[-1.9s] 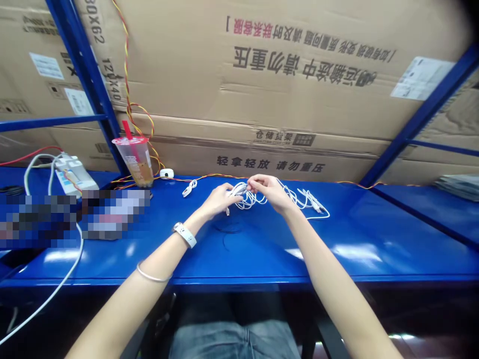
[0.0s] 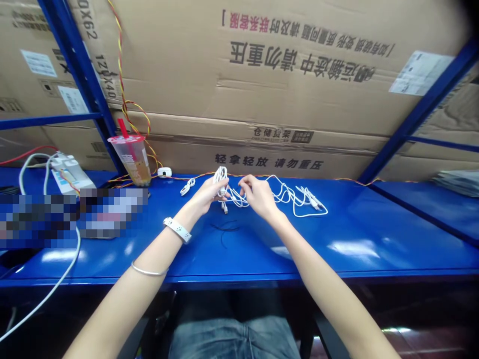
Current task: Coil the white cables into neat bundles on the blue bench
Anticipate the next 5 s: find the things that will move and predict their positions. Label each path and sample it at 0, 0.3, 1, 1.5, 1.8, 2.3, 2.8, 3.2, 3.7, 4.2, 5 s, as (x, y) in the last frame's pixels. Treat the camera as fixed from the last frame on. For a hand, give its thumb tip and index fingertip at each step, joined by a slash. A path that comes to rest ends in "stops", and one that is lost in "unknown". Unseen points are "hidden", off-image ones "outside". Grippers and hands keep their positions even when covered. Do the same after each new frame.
white cable: (220, 182) (221, 184) (214, 170) (221, 174) (223, 175) (217, 171) (202, 170) (199, 169) (205, 167) (209, 167) (216, 170)
left hand: (231, 180)/(228, 182) (230, 181)/(229, 183) (231, 177)/(228, 174) (237, 180)/(232, 181) (238, 184)/(233, 185) (230, 178)/(226, 181) (213, 175)/(212, 176) (216, 170)/(210, 174) (221, 162)/(219, 165) (228, 167)/(224, 171) (236, 174)/(232, 176)
right hand: (243, 184)/(240, 186) (240, 181)/(239, 184) (244, 176)/(244, 179) (243, 180)/(242, 179) (241, 184)/(241, 186) (244, 190)/(240, 180) (240, 186)/(235, 188) (240, 185)/(234, 186) (236, 187)/(237, 189) (230, 188)/(230, 182) (232, 189)/(233, 188)

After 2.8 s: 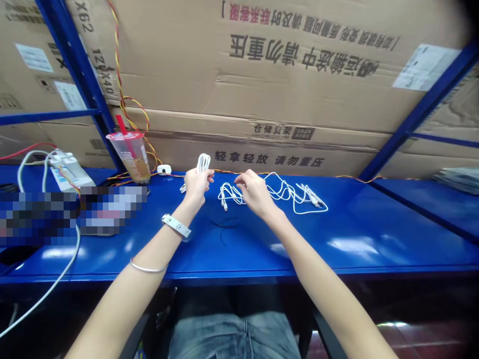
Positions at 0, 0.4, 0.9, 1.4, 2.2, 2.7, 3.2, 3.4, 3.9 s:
white cable: (202, 167) (199, 166) (205, 164) (209, 164) (216, 167) (219, 167) stops
left hand: (213, 172)/(212, 174) (215, 167)/(210, 170) (221, 159)/(219, 162) (228, 164)/(224, 168) (236, 171)/(232, 172) stops
right hand: (240, 183)/(235, 185) (240, 182)/(235, 184) (236, 184)/(237, 187) (230, 185)/(230, 179) (232, 186)/(233, 185) (236, 179)/(237, 181) (240, 177)/(239, 180) (242, 176)/(239, 179) (246, 175)/(244, 177)

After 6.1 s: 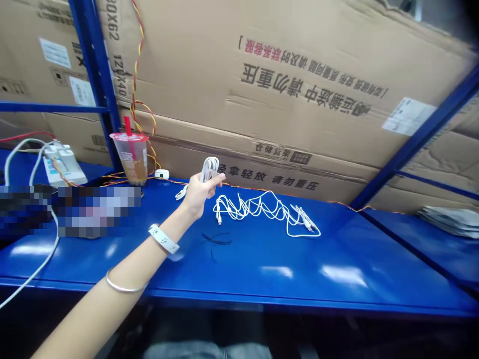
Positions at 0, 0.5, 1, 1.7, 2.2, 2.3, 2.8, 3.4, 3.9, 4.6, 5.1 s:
white cable: (209, 171) (219, 177) (221, 180) (222, 180) (221, 181) (220, 178) (205, 166) (188, 166) (192, 168) (207, 229) (212, 239)
black twist tie: (231, 185) (241, 187) (235, 193) (237, 197) (236, 198) (237, 197) (237, 198) (215, 234) (208, 244) (213, 242) hidden
left hand: (227, 175)/(220, 180) (236, 184)/(228, 190) (239, 186)/(231, 189) (236, 186)/(225, 193) (238, 187)/(230, 190) (234, 183)/(227, 186) (221, 168)/(213, 172) (206, 167)/(199, 172) (209, 171)/(204, 174) (212, 246)/(206, 237) (200, 238)/(205, 245)

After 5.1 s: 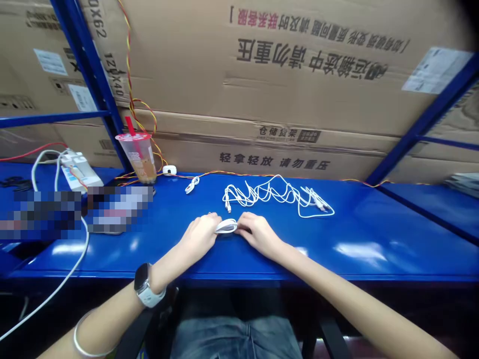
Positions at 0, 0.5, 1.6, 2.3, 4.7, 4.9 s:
white cable: (225, 226) (222, 222) (236, 190) (266, 176) hidden hidden
white cable: (192, 184) (192, 184) (192, 184) (192, 184) (203, 173) (216, 174)
left hand: (214, 227)/(219, 233) (221, 229)/(219, 230) (228, 179)/(237, 183) (227, 171)/(229, 170) (208, 176)/(210, 174) (221, 178)/(222, 176)
right hand: (237, 229)/(236, 234) (239, 229)/(234, 231) (244, 188)/(244, 191) (316, 174)/(319, 175) (244, 285)/(239, 283) (237, 191)/(237, 198)

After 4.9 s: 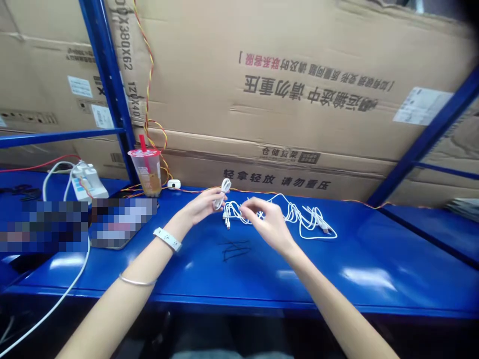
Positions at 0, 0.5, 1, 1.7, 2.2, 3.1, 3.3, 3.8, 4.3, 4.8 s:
white cable: (222, 193) (236, 195) (231, 195) (221, 194) (223, 196) (225, 198) (226, 198) (222, 199) (234, 205) (250, 204)
black twist tie: hidden hidden (240, 199) (244, 194) (242, 195) (245, 203) (248, 202) (246, 250) (247, 260) (247, 260)
left hand: (226, 195)/(226, 193) (241, 201)/(241, 196) (240, 195)/(237, 198) (234, 189)/(236, 199) (237, 194)/(241, 200) (238, 207)/(235, 212) (239, 207)/(236, 212) (223, 184)/(234, 194) (231, 194)/(240, 199) (230, 187)/(238, 191)
right hand: (242, 210)/(241, 218) (237, 200)/(236, 201) (243, 200)/(242, 203) (253, 195)/(251, 201) (249, 196)/(247, 200) (249, 197)/(249, 203) (249, 201)/(251, 207) (250, 241)/(248, 244) (249, 208)/(246, 209) (277, 190)/(278, 198)

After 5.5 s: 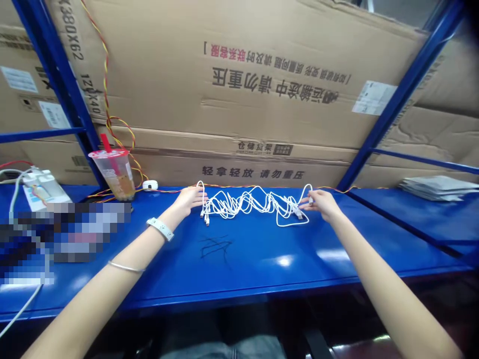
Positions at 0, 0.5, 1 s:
left hand: (205, 189)/(206, 189) (211, 205)/(208, 197) (233, 219)/(228, 200)
right hand: (307, 194)/(307, 196) (298, 203)/(297, 203) (274, 208)/(281, 196)

